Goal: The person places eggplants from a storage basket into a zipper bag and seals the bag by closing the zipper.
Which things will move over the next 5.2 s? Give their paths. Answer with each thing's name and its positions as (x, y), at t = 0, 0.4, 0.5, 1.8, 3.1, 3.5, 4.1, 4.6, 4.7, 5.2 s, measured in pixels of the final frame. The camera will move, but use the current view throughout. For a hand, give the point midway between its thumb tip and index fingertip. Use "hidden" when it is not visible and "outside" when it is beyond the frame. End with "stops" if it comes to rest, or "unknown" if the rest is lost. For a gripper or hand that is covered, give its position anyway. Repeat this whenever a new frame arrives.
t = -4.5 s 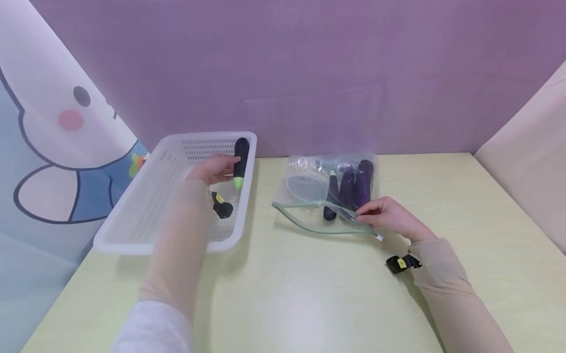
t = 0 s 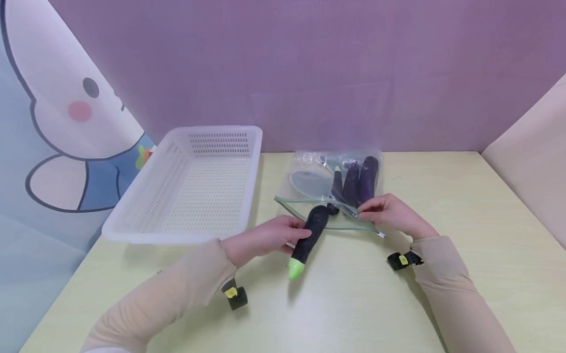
dark purple eggplant with bright green stem: (309, 239) (313, 227) (315, 226) (320, 191) (321, 183) stops
left hand: (310, 235) (312, 225) (313, 223) (319, 188) (320, 180) (321, 181) (321, 184) (328, 199) (326, 205) (318, 207)

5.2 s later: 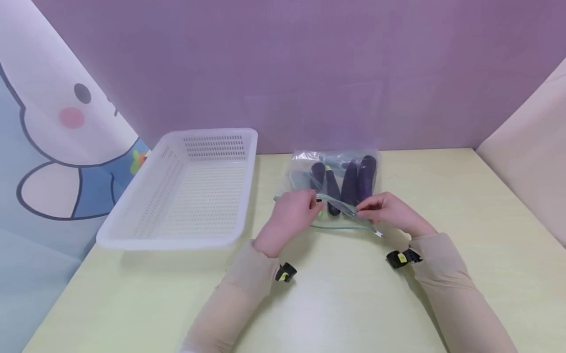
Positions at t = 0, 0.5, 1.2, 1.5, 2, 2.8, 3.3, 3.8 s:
left hand: (315, 209) (324, 219) (299, 224) (297, 221) (292, 224) (298, 213) (339, 213) unknown
right hand: (355, 214) (355, 216) (364, 236) (372, 239) (378, 233) (381, 208) (378, 215) unknown

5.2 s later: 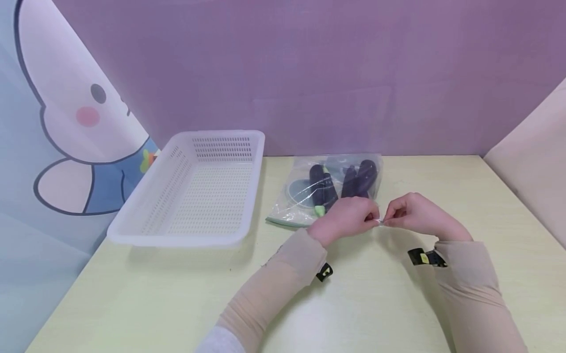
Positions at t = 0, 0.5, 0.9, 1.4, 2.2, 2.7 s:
left hand: (376, 225) (373, 227) (368, 227) (362, 226) (346, 225) unknown

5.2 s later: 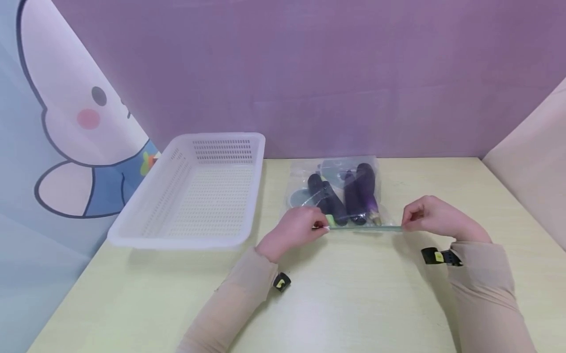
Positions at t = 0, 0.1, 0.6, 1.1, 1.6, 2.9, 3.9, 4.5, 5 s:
left hand: (326, 231) (325, 230) (322, 231) (320, 230) (314, 229) (302, 229) (294, 227) (287, 227) unknown
right hand: (403, 230) (403, 230) (404, 229) (407, 229) (409, 228) (413, 229) stops

